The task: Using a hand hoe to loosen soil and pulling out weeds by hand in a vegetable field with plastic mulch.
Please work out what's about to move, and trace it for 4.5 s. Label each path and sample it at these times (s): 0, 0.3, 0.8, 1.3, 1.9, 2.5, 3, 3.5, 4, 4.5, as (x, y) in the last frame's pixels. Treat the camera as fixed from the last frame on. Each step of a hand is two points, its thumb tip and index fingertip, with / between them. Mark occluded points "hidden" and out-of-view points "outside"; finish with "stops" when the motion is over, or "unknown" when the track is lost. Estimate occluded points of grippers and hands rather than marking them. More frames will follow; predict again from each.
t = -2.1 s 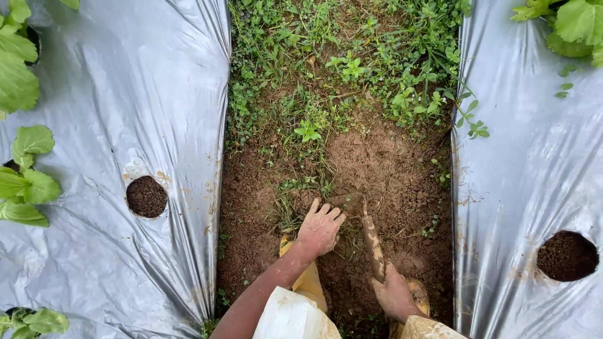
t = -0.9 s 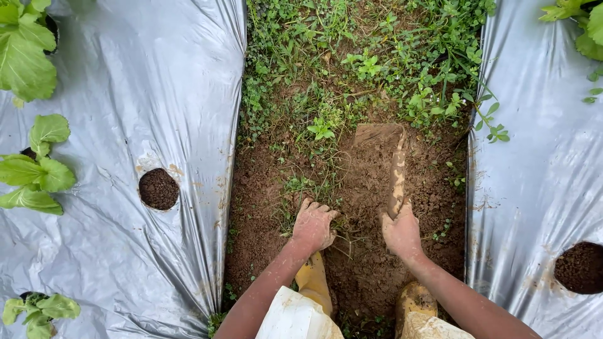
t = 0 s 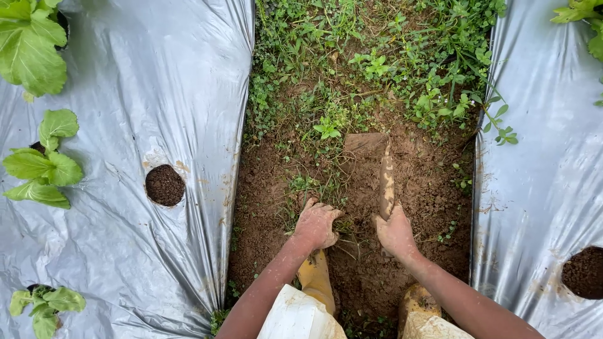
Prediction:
hand hoe with wooden handle: (386, 170) (365, 214) (389, 186) (383, 187) (403, 131) (406, 119) (366, 140) (364, 168) (403, 126) (363, 153)
clump of uprooted weeds and soil: (330, 222) (331, 222) (330, 219) (329, 219) (323, 219) (327, 209) stops
left hand: (340, 233)/(341, 215) (338, 225)/(347, 203) (341, 226)/(330, 200) (337, 224)/(324, 203) (330, 205)/(314, 191) (335, 177)/(331, 163) (335, 174)/(333, 160) (333, 153)/(334, 149) (327, 164)/(325, 164) (313, 176)/(315, 176)
right hand: (370, 224)/(380, 214) (365, 265)/(371, 261) (374, 234)/(384, 229) (370, 234)/(381, 229) (385, 181)/(402, 168) (368, 167)/(385, 156) (353, 188)/(361, 186) (357, 215)/(364, 213) (370, 177)/(384, 167) (354, 203)/(368, 191)

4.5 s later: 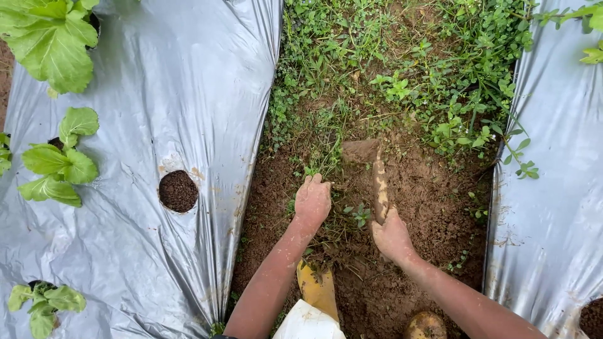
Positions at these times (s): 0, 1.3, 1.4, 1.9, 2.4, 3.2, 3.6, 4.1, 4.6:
hand hoe with wooden handle: (380, 175) (363, 192) (364, 200) (360, 219) (400, 182) (368, 218) (406, 172) (395, 175) (357, 213)
left hand: (325, 193)/(327, 192) (329, 198)/(341, 172) (330, 202)/(346, 178) (337, 219)/(332, 204) (335, 222)/(328, 211) (331, 224)/(338, 196) (336, 223)/(331, 206) (333, 221)/(331, 205) (330, 216)/(328, 195)
right hand: (367, 225)/(381, 213) (366, 244)/(370, 241) (365, 252)/(372, 246) (363, 268)/(371, 259) (378, 233)/(393, 225) (368, 271)/(375, 263) (387, 223)/(397, 215) (376, 226)/(388, 218) (358, 262)/(365, 253)

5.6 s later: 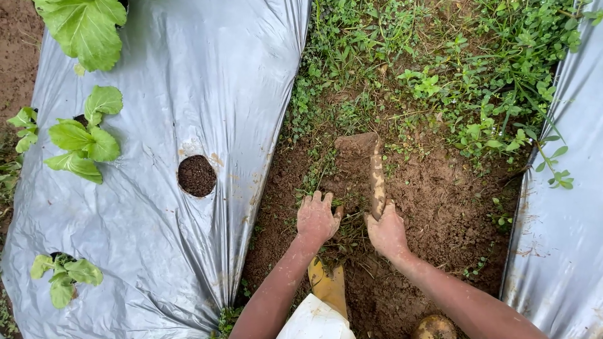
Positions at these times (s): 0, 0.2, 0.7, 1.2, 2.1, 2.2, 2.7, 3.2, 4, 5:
hand hoe with wooden handle: (377, 169) (389, 145) (382, 145) (358, 203) (366, 174) (372, 159) (365, 145) (344, 163) (330, 171) (350, 160)
clump of uprooted weeds and soil: (343, 234) (342, 234) (343, 234) (339, 232) (338, 234) (339, 232) (329, 221) stops
left hand: (340, 209)/(328, 196) (339, 210)/(328, 196) (340, 210)/(329, 200) (344, 203)/(335, 179) (341, 209)/(327, 199) (337, 206)/(327, 196) (313, 187)/(305, 176) (316, 189)/(313, 187) (308, 187)/(312, 165) (309, 192)/(310, 178)
right hand: (363, 219)/(379, 209) (366, 197)/(384, 188) (365, 197)/(381, 188) (363, 250)/(373, 236) (362, 226)/(377, 213) (361, 212)/(378, 199) (353, 197)/(368, 186) (344, 209)/(351, 206) (338, 222)/(345, 214) (344, 211)/(357, 199)

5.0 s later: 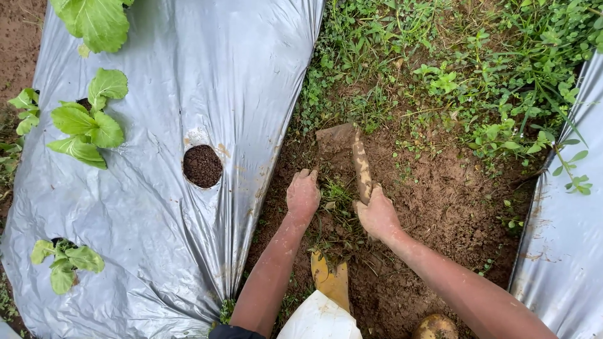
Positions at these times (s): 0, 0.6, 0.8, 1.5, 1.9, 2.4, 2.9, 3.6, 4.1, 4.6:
hand hoe with wooden handle: (359, 156) (347, 168) (361, 154) (340, 180) (368, 226) (402, 201) (413, 177) (388, 223) (389, 227) (391, 227)
clump of uprooted weeds and soil: (336, 216) (336, 216) (336, 216) (339, 218) (353, 236) (364, 232) (365, 230) (372, 235) (373, 237) (385, 239)
left hand: (314, 187)/(316, 173) (317, 188)/(318, 177) (314, 191)/(316, 180) (314, 202)/(316, 188) (375, 254)/(340, 216) (363, 274)/(353, 218) (364, 272)/(354, 219) (363, 281)/(359, 222) (354, 268)/(357, 226) (362, 277)/(344, 216)
right hand: (351, 208)/(365, 196) (349, 218)/(359, 209) (349, 206)/(362, 197) (365, 231)/(369, 222) (390, 279)/(395, 258) (393, 252)/(404, 245) (402, 224)/(411, 220) (398, 278)/(408, 259) (407, 257)/(399, 262) (404, 253)/(402, 251)

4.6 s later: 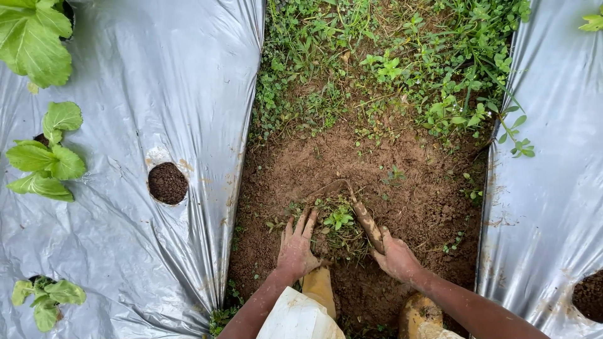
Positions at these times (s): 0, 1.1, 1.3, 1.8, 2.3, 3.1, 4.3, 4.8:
hand hoe with wooden handle: (363, 214) (364, 225) (372, 238) (396, 211) (400, 211) (397, 220) outside hidden
clump of uprooted weeds and soil: (338, 226) (342, 229) (351, 235) (375, 207) (380, 211) (381, 209) outside hidden
left hand: (337, 266)/(314, 210) (334, 254)/(318, 212) (346, 253)/(328, 215) (352, 232)/(353, 183) (365, 258)/(350, 204) (358, 237)/(348, 197) outside/(431, 258) unknown
right hand: (376, 237)/(376, 236) (366, 274)/(374, 263) (369, 282)/(379, 275) (386, 251)/(395, 249) (395, 248)/(410, 232) (383, 259)/(391, 259) outside unknown

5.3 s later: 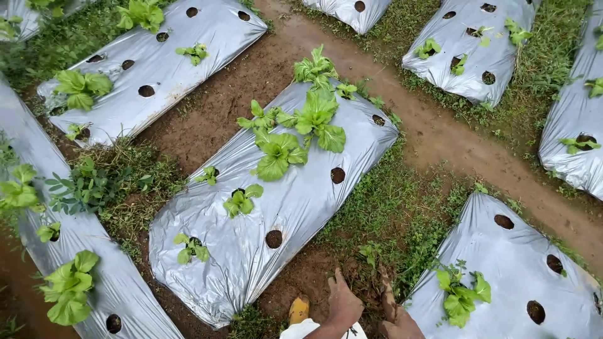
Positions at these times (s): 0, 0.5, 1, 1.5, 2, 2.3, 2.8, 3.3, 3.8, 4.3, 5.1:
hand hoe with wooden handle: (388, 296) (402, 277) (389, 266) (358, 274) (330, 282) (320, 285) (308, 274) (287, 297) outside outside outside
clump of uprooted weeds and soil: (367, 281) (377, 272) (364, 269) (332, 277) (305, 285) (297, 291) (290, 286) (276, 317) outside outside outside
left hand: (355, 307)/(334, 269) (377, 303)/(343, 271) (369, 300)/(333, 275) (343, 308)/(305, 286) (317, 316)/(282, 298) (315, 321)/(278, 309) (316, 304)/(281, 311) (307, 322)/outside outside outside outside
right hand: (383, 322)/(388, 319) (405, 308)/(404, 300) (399, 298)/(398, 292) (372, 306)/(372, 299) (345, 313)/(349, 303) (338, 317)/(339, 304) (331, 294)/(329, 284) (314, 306)/(312, 298) outside/(267, 336) outside outside

